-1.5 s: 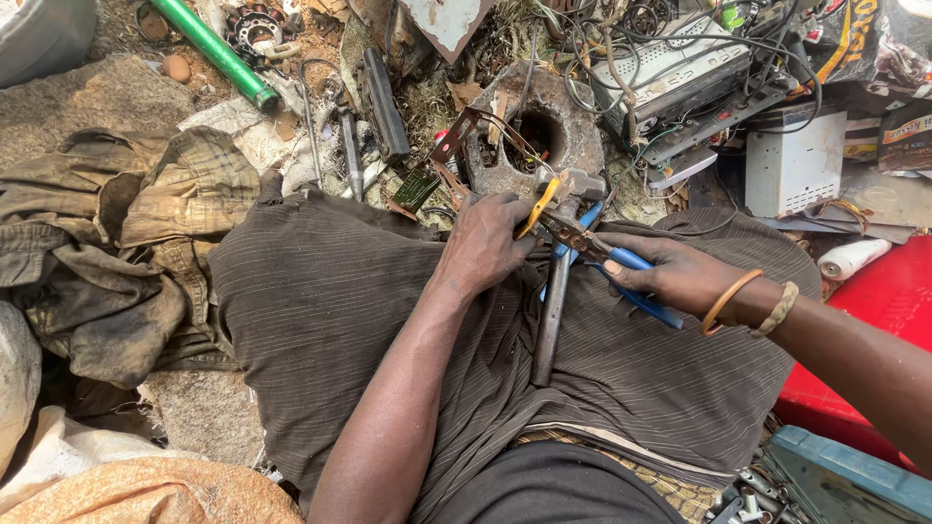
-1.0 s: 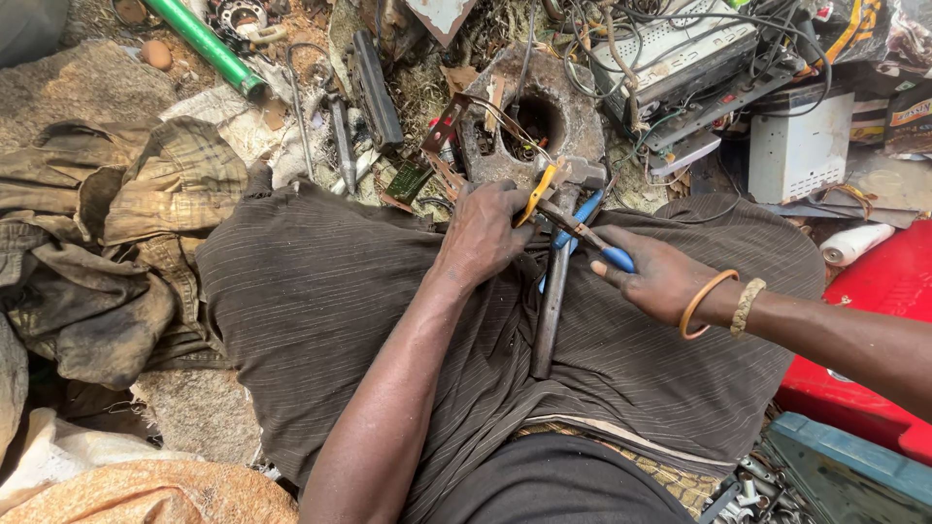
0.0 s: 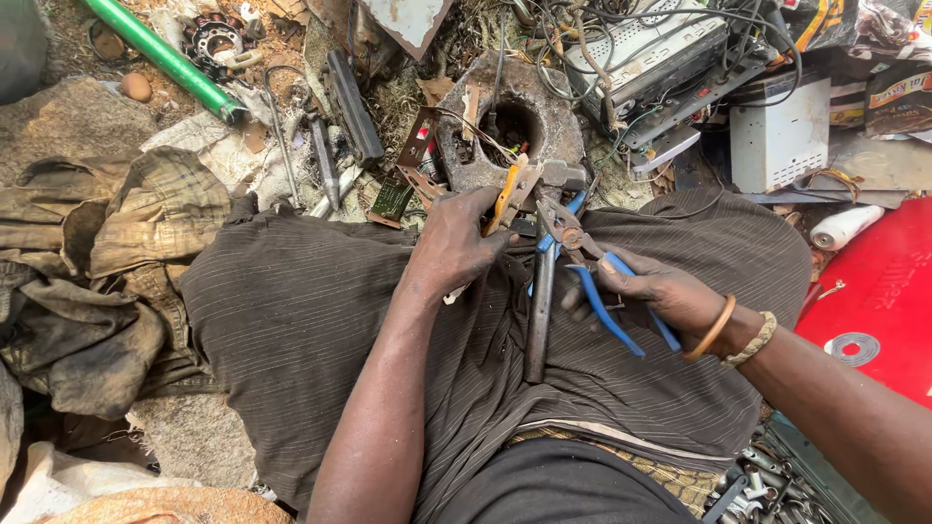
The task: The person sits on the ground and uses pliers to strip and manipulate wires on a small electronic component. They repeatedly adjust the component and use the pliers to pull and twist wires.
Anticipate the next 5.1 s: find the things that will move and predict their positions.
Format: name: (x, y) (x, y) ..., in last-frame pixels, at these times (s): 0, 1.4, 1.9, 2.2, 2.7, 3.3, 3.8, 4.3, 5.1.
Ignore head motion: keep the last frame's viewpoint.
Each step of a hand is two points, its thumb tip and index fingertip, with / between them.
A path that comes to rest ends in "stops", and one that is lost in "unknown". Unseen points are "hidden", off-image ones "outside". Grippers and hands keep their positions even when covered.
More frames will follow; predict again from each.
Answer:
blue-handled pliers with rusty jaws: (588, 259) (572, 245) (576, 240) (581, 239) (591, 274) (558, 281) stops
yellow and cream electronic component with metal bracket and wires: (505, 196) (505, 199) (523, 208) (511, 191) (519, 192) (516, 211) stops
left hand: (517, 241)/(502, 205) (502, 237)/(503, 209) (504, 239)/(509, 234) (498, 221)/(494, 219) (518, 230)/(508, 167) (493, 246)/(509, 220) (482, 249)/(499, 232) (474, 247)/(492, 240) (483, 251)/(494, 239)
right hand: (611, 271)/(581, 254) (588, 242)/(581, 266) (576, 263)/(566, 260) (583, 259)/(573, 243) (603, 292)/(583, 258) (565, 295)/(551, 267) (550, 295)/(538, 304) (553, 294)/(535, 311) (555, 287)/(541, 281)

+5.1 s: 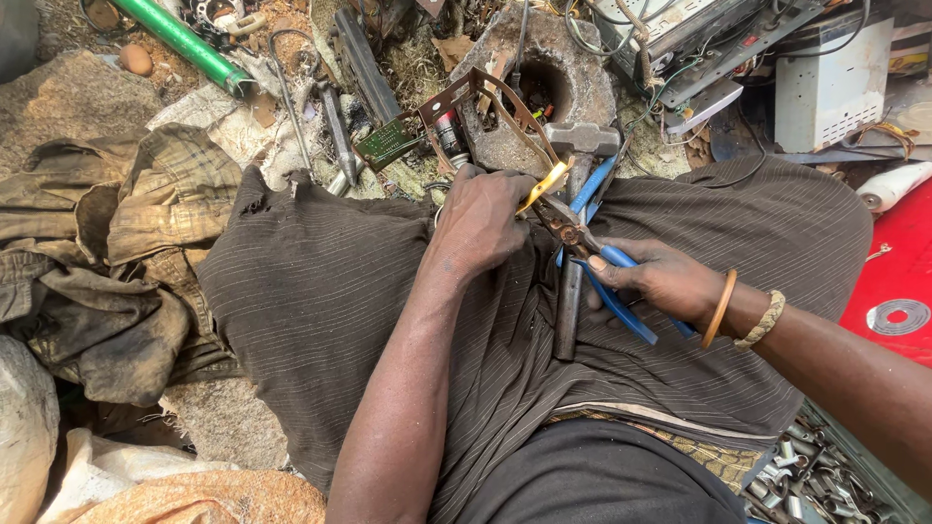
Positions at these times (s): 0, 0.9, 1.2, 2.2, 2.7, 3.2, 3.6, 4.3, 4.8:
blue-handled pliers with rusty jaws: (590, 253) (587, 248) (583, 235) (591, 246) (586, 238) (589, 242) (591, 236) (562, 312) (578, 333)
yellow and cream electronic component with metal bracket and wires: (542, 185) (539, 184) (539, 181) (533, 176) (536, 175) (529, 173) (527, 172) stops
left hand: (513, 226)/(525, 213) (513, 224)/(523, 208) (509, 218)/(536, 191) (522, 213)/(535, 175) (528, 212)/(535, 186) (519, 215)/(527, 175) (523, 212)/(525, 174) (515, 214)/(517, 185) (516, 211)/(522, 175)
right hand: (592, 263)/(575, 256) (578, 275)/(569, 252) (613, 275)/(596, 218) (598, 245)/(558, 256) (594, 265)/(593, 211) (603, 250)/(570, 228) (603, 225)/(556, 218) (552, 303)/(559, 264) (535, 189)/(542, 171)

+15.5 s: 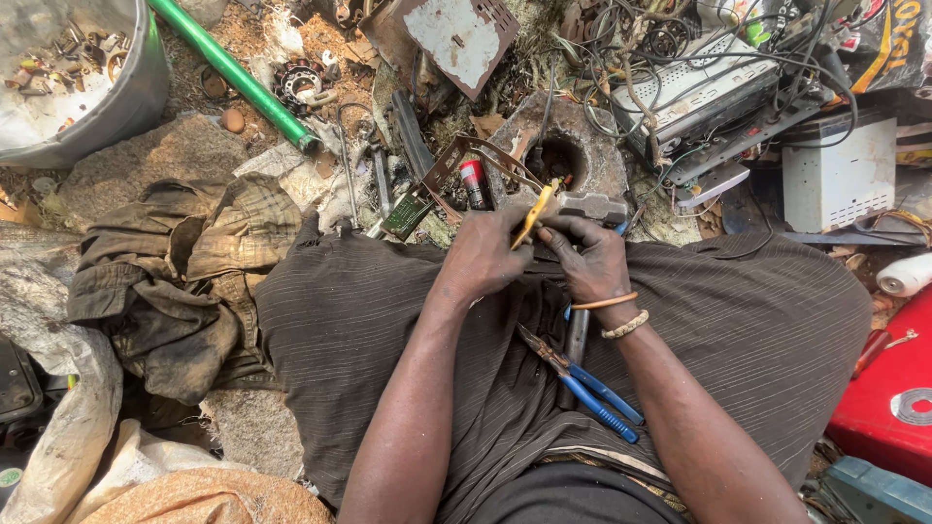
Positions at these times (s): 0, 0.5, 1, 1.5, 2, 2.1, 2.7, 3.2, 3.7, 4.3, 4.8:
yellow and cream electronic component with metal bracket and wires: (533, 214) (497, 187) (446, 160) (462, 170) (459, 172) (472, 176) (522, 212) (523, 205) (519, 202) (514, 198) (521, 211)
tiny metal piece: hidden hidden hidden hidden hidden (586, 266) (570, 279) hidden hidden hidden hidden
left hand: (522, 254)/(529, 225) (496, 198)/(491, 159) (414, 129)/(444, 137) (439, 139)/(453, 141) (441, 143)/(449, 146) (461, 149)/(462, 148) (503, 183)/(498, 166) (530, 203)/(515, 190) (520, 228)/(512, 191) (516, 226)/(504, 211) (538, 267)/(511, 209)
right hand: (541, 236)/(542, 222) (509, 180)/(508, 160) (516, 266)/(522, 238) (510, 262)/(519, 253) (560, 267)/(566, 252) (593, 253)/(581, 244) (587, 253)/(552, 255) (540, 317)/(537, 305) (324, 217)/(312, 170) (603, 262)/(646, 238) (559, 394)/(580, 338)

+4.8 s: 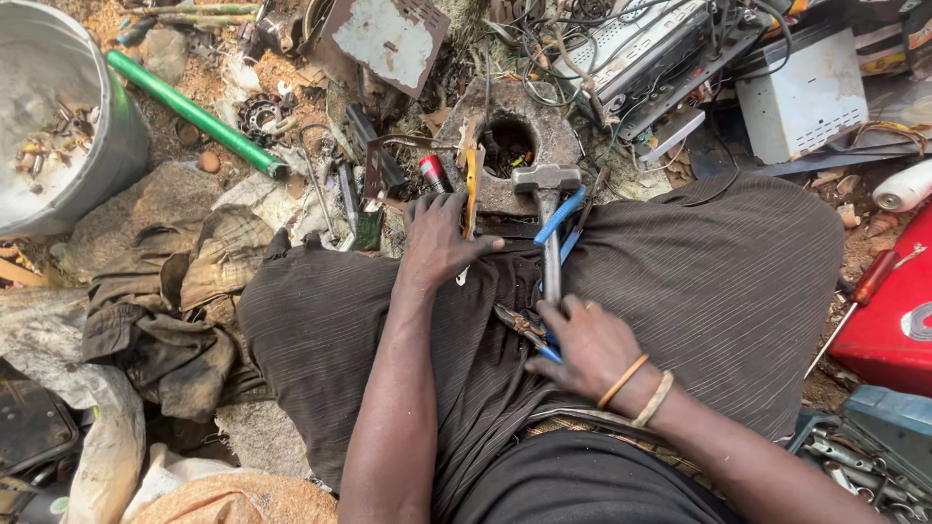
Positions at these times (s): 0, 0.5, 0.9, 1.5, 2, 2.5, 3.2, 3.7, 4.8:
blue-handled pliers with rusty jaws: (545, 344) (577, 302) (566, 281) (564, 258) (561, 256) (554, 245) (547, 248) (542, 229) (532, 264)
yellow and cream electronic component with metal bracket and wires: (470, 194) (490, 208) (496, 210) (499, 214) (499, 215) (490, 203) (481, 203) (479, 200) (489, 206)
left hand: (496, 244)/(462, 193) (480, 265)/(478, 219) (499, 271)/(484, 220) (481, 275)/(491, 218) (477, 269)/(497, 223) (483, 265)/(497, 225) (488, 270)/(478, 217) (483, 264)/(479, 223) (462, 261)/(483, 218)
right hand: (534, 361)/(548, 305) (568, 337)/(565, 320) (560, 300)/(553, 272) (564, 263)/(551, 249) (541, 277)/(537, 261) (568, 275)/(555, 234) (545, 245)/(535, 257) (552, 262)/(554, 231) (528, 293)/(534, 234)

